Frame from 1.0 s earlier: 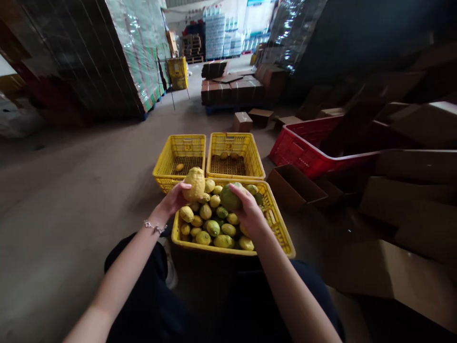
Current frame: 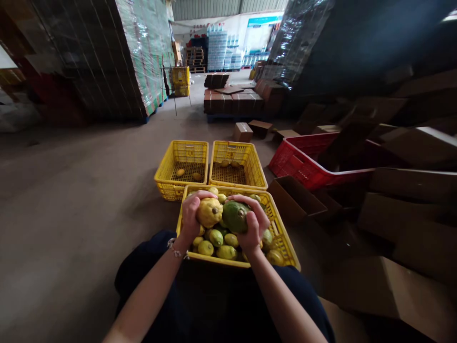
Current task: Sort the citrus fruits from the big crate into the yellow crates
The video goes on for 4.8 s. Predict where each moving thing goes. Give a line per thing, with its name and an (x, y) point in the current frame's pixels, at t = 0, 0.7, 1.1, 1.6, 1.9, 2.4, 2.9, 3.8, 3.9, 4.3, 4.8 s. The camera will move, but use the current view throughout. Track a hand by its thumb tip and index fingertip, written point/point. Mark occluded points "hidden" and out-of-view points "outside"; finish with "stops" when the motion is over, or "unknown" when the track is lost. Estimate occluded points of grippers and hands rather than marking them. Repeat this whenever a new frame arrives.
large dark green citrus fruit: (236, 216) (233, 219) (232, 215) (227, 209) (222, 208) stops
large bumpy yellow citrus fruit: (209, 212) (208, 213) (209, 211) (207, 210) (201, 208) (200, 209) (200, 209) (200, 210) (200, 210) (201, 210) hidden
left hand: (195, 196)/(215, 202) (199, 199)/(214, 204) (213, 205)/(216, 201) (203, 189)/(211, 192) (194, 188)/(197, 191) (193, 192)/(199, 193) (191, 194)/(199, 193) (194, 190)/(198, 192) (194, 190)/(196, 192) (191, 193)/(192, 194) unknown
right hand: (247, 210)/(233, 200) (241, 212)/(232, 202) (241, 207)/(229, 201) (236, 193)/(228, 198) (220, 199)/(222, 198) stops

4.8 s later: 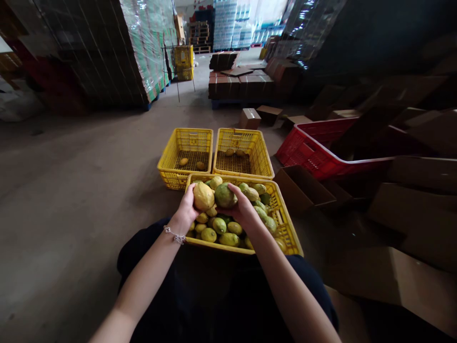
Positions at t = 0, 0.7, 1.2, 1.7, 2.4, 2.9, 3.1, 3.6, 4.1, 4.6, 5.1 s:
large dark green citrus fruit: (226, 195) (226, 195) (227, 195) (226, 199) (225, 188) (216, 184) (193, 182) (201, 195) (201, 191) (204, 187) (200, 188)
large bumpy yellow citrus fruit: hidden hidden (199, 192) (197, 196) (212, 199) (202, 209) (210, 204) (228, 196) (232, 190) (225, 196) (226, 188)
right hand: (225, 184)/(224, 186) (225, 184)/(224, 187) (215, 210)/(229, 180) (213, 213)/(228, 185) (221, 186)/(218, 178) (199, 220)/(196, 195) (209, 212)/(213, 195) (216, 202)/(234, 197) (215, 203)/(239, 170) (226, 178)/(224, 186) (211, 200)/(233, 171)

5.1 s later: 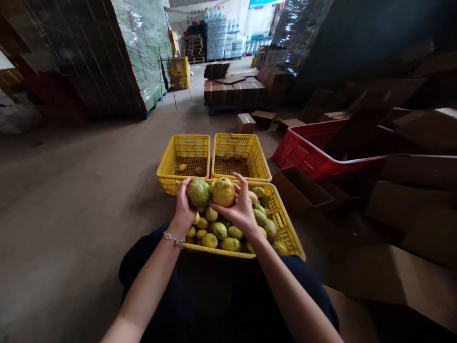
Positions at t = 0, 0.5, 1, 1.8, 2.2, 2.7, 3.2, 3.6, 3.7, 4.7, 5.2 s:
large bumpy yellow citrus fruit: (224, 192) (224, 205) (220, 195) (229, 195) (226, 198) (228, 200) (228, 200) (234, 198) (234, 198) (228, 197) (229, 196)
left hand: (190, 177)/(195, 180) (188, 191)/(194, 190) (189, 186)/(191, 188) (186, 179)/(190, 181) (190, 187)/(195, 184) (191, 188)/(198, 183) (189, 186)/(194, 184) (187, 179)/(191, 180) (187, 181)/(193, 182) (188, 181)/(198, 180) (191, 185)/(206, 185)
right hand: (210, 204)/(229, 175) (216, 207)/(225, 206) (212, 200)/(222, 187) (234, 184)/(230, 185) (231, 187)/(228, 188) (230, 187)/(227, 189) (232, 193)/(229, 189) (242, 186)/(235, 187) (240, 187)/(235, 188) (233, 190)/(227, 187) (234, 188)/(228, 187)

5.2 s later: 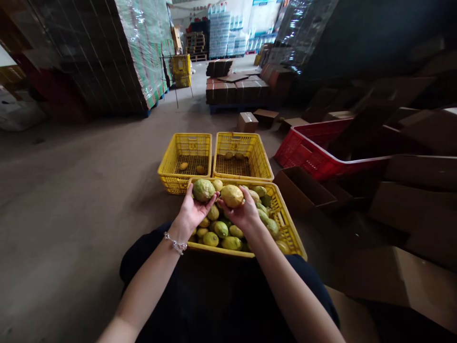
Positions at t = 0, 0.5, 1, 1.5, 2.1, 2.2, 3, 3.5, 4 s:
large dark green citrus fruit: (204, 190) (203, 184) (207, 185) (201, 191) (199, 194) (198, 193) (199, 193) (209, 210) (196, 168)
large bumpy yellow citrus fruit: (231, 195) (231, 189) (237, 185) (244, 191) (233, 196) (231, 197) (233, 197) (248, 196) (261, 196)
left hand: (193, 184)/(208, 184) (200, 176)/(200, 178) (221, 197)/(202, 179) (193, 175)/(208, 176) (195, 184)/(201, 174) (193, 184)/(198, 173) (192, 184)/(196, 175) (204, 204)/(209, 202) (189, 171)/(195, 170)
right hand: (236, 188)/(230, 186) (232, 183)/(240, 181) (228, 194)/(248, 183) (251, 181)/(239, 176) (240, 183)/(234, 174) (237, 184)/(231, 175) (240, 186)/(233, 175) (255, 182)/(249, 179) (271, 184)/(264, 181)

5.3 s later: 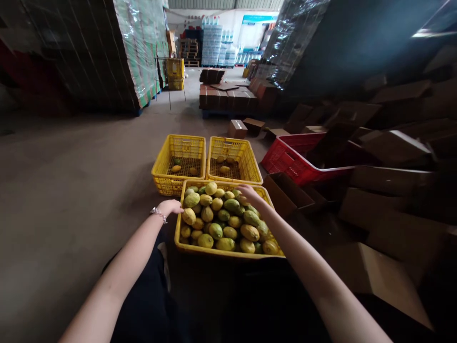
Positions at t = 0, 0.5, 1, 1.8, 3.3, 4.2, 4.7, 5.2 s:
pale green citrus fruit: hidden (229, 203) (245, 203) (287, 202) (240, 208) (248, 214) (228, 202) (229, 202)
yellow citrus fruit with a dark scar: (189, 216) (189, 216) (189, 216) (187, 215) (221, 208) (226, 211) (209, 197) (208, 200)
left hand: (184, 214)/(180, 214) (188, 214)/(182, 214) (196, 206)/(194, 204) (197, 221)/(199, 225) (214, 189)/(226, 202) (225, 194)/(232, 204) (202, 186)/(204, 184) (204, 185)/(208, 189)
right hand: (235, 184)/(237, 183) (232, 212)/(225, 202) unknown

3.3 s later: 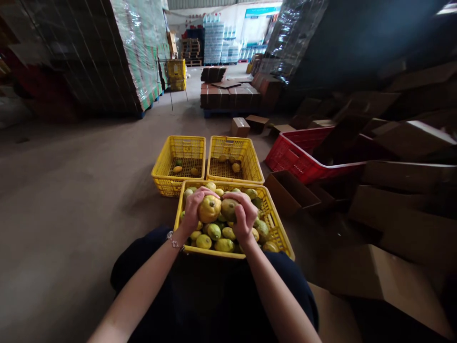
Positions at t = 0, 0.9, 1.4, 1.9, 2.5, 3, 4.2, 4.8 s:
pale green citrus fruit: (230, 209) (236, 215) (222, 203) (222, 202) (224, 197) (216, 192) (203, 202) (205, 196)
yellow citrus fruit with a dark scar: (209, 209) (213, 212) (204, 198) (202, 201) (211, 202) (202, 214) (224, 206) (224, 206)
left hand: (203, 190)/(217, 203) (211, 195)/(222, 205) (197, 187)/(200, 184) (198, 186)/(203, 189) (205, 190)/(214, 186) (204, 185)/(215, 186) (191, 182)/(204, 193) (200, 183)/(204, 186)
right hand: (236, 202)/(223, 200) (237, 215)/(230, 204) (220, 194)/(222, 196) (220, 193)/(223, 197) (204, 203)/(213, 191) (196, 220)/(200, 202) (216, 211)/(222, 194) unknown

